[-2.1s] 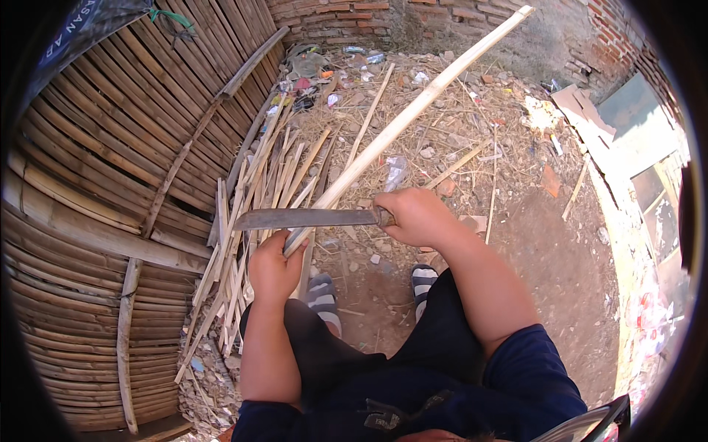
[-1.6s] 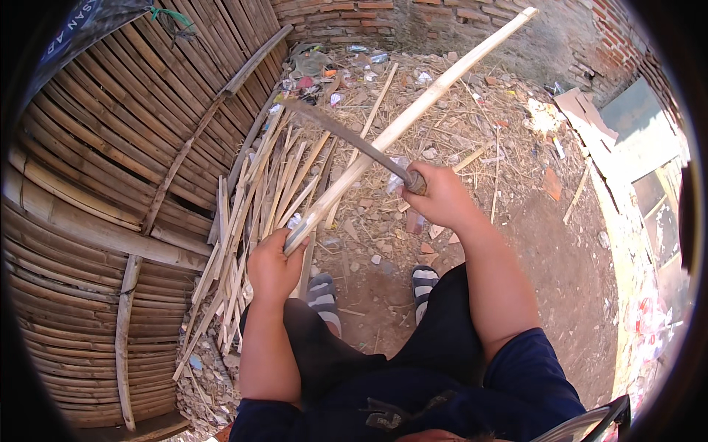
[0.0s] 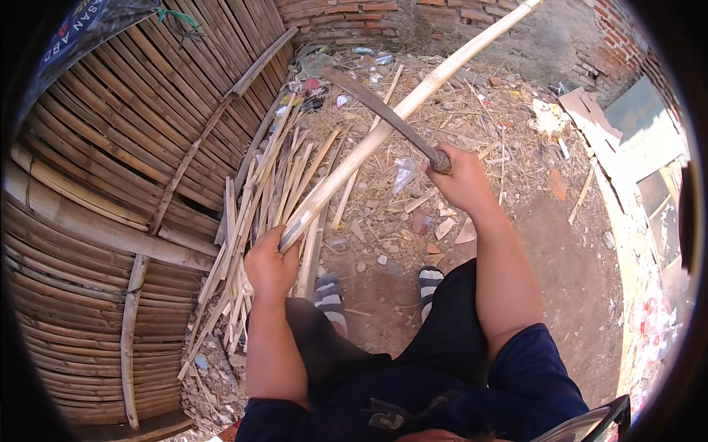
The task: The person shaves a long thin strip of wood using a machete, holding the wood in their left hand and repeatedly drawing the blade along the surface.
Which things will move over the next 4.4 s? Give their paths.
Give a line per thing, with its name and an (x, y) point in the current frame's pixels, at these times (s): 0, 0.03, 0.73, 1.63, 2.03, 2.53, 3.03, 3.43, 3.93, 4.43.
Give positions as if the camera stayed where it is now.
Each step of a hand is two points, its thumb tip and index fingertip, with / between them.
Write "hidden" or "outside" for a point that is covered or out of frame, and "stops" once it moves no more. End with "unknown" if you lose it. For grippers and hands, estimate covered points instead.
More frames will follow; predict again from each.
long pale bamboo strip: (392, 122) (389, 122) (395, 130) (390, 124) (397, 121) (394, 126) (387, 123) (390, 132) (373, 121) (363, 131)
machete: (392, 116) (376, 133) (333, 218) (421, 93) (362, 149) (327, 212) (335, 190) (413, 106) (392, 114) (369, 128)
left hand: (296, 238)/(283, 230) (296, 238)/(283, 230) (308, 242)/(298, 236) (298, 240)/(286, 230) (287, 242)/(278, 230) (286, 240)/(278, 229) (295, 239)/(285, 230) (296, 241)/(283, 232) (299, 237)/(286, 231) (313, 238)/(302, 237)
right hand: (419, 177)/(425, 169) (415, 181)/(421, 173) (393, 215)/(396, 202) (434, 157)/(443, 150) (413, 185)/(419, 176) (396, 214)/(396, 201) (399, 205)/(400, 193) (434, 163)/(437, 152) (417, 170)/(420, 161) (401, 180)/(407, 176)

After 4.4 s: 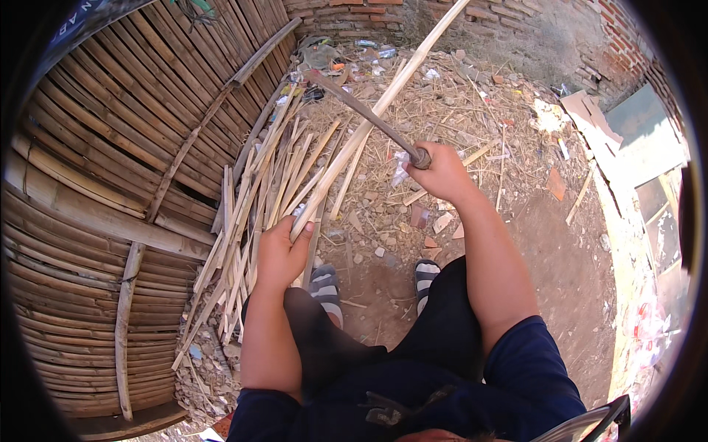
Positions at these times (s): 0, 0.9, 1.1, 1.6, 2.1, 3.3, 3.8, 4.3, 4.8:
long pale bamboo strip: (368, 122) (394, 125) (393, 120) (390, 126) (377, 138) (372, 114) (377, 111) (386, 116) (395, 129)
machete: (374, 118) (412, 108) (347, 159) (398, 121) (429, 103) (367, 133) (387, 119) (378, 131) (396, 129)
left hand: (313, 226)/(303, 225) (307, 227)/(295, 227) (305, 227)/(294, 224) (301, 229)/(287, 222) (293, 226)/(283, 218) (289, 222)/(275, 212) (276, 225)/(264, 214) (288, 223)/(277, 214) (294, 227)/(285, 218)
right hand: (405, 171)/(410, 168) (428, 160)/(438, 156) (395, 196)/(404, 184) (421, 172)/(429, 164) (437, 157)/(444, 151) (403, 184)/(412, 175) (414, 175)/(422, 168) (419, 176)/(425, 168) (426, 175)/(431, 163)

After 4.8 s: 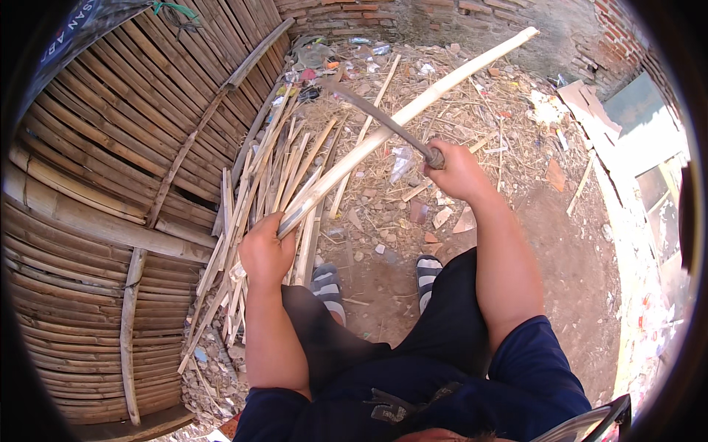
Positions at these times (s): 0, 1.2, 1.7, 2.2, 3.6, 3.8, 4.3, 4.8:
long pale bamboo strip: (392, 125) (403, 128) (412, 111) (416, 114) (345, 171) (325, 188) (327, 218) (330, 206)
machete: (393, 125) (341, 176) (414, 106) (425, 86) (427, 104) (386, 125) (337, 206) (339, 205)
left hand: (293, 226)/(283, 217) (313, 225)/(302, 216) (360, 213)/(346, 212) (351, 218)/(337, 214) (252, 342)/(242, 344) (265, 364)/(257, 369) (268, 366)/(256, 367) (277, 364)/(269, 372)
right hand: (424, 170)/(429, 158) (403, 202)/(401, 186) (420, 161)/(427, 156) (422, 155)/(432, 153) (440, 163)/(448, 158) (432, 180)/(436, 164) (398, 215)/(400, 199) (398, 223)/(396, 202)

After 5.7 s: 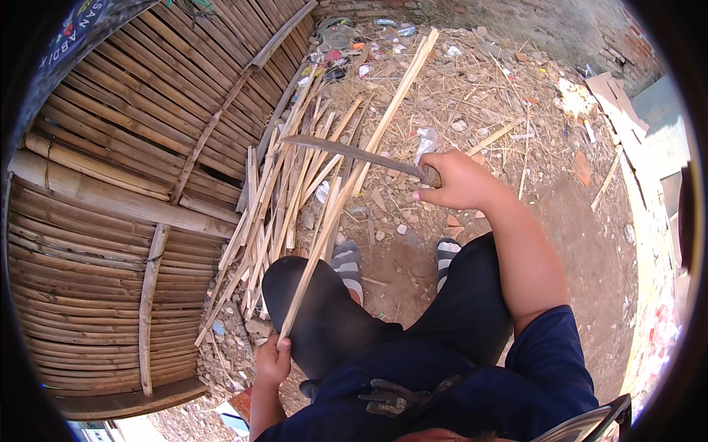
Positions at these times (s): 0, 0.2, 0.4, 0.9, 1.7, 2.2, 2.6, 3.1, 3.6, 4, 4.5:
machete: (367, 157) (339, 215) (370, 133) (351, 170) (390, 124) (394, 111) (337, 233) (352, 172) (409, 100) (323, 259) (338, 205)
right hand: (417, 197)/(425, 176) (402, 222)/(408, 200) (415, 181)/(428, 160) (413, 203)/(414, 185) (430, 171)/(436, 155) (429, 167)/(437, 152) (401, 235)/(401, 214) (410, 206)/(414, 186) (434, 154)/(444, 140) (384, 254)/(385, 228) (398, 226)/(401, 204)

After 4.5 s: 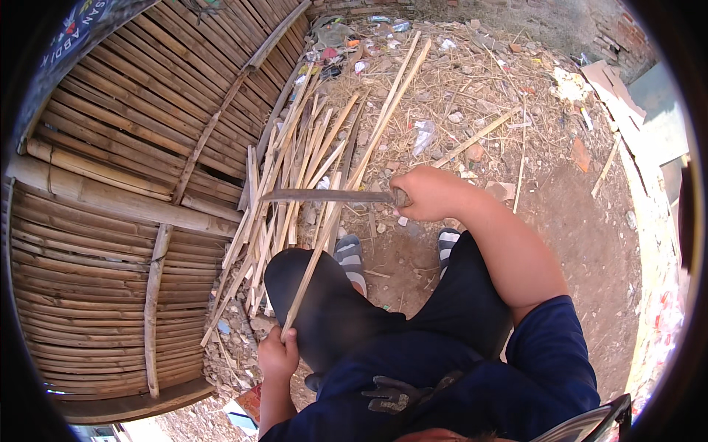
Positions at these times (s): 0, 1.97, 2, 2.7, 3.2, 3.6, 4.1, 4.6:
long pale bamboo strip: (353, 185) (359, 179) (360, 180) (356, 179) (352, 176) (348, 173) (351, 169) (347, 165)
machete: (337, 196) (346, 169) (335, 207) (338, 216) (361, 143) (366, 131) (325, 245) (344, 172)
right hand: (397, 214)/(400, 193) (402, 203)/(408, 182) (398, 216)/(402, 194) (400, 226)/(405, 203) (413, 188)/(420, 168) (413, 173)/(423, 155) (388, 236)/(387, 214) (409, 198)/(410, 180)

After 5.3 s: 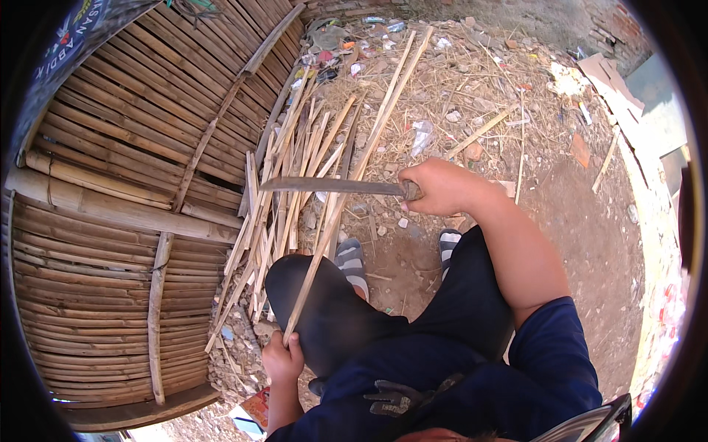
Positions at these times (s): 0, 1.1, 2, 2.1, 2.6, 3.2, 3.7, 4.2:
machete: (344, 186) (365, 135) (372, 134) (346, 184) (399, 111) (394, 108) (344, 182) (327, 237)
right hand: (406, 209)/(408, 189) (417, 177)/(421, 157) (419, 180)/(422, 155) (408, 210)/(408, 187) (431, 158)/(434, 136) (420, 162)/(423, 142) (409, 205)/(405, 183) (391, 238)/(385, 218)

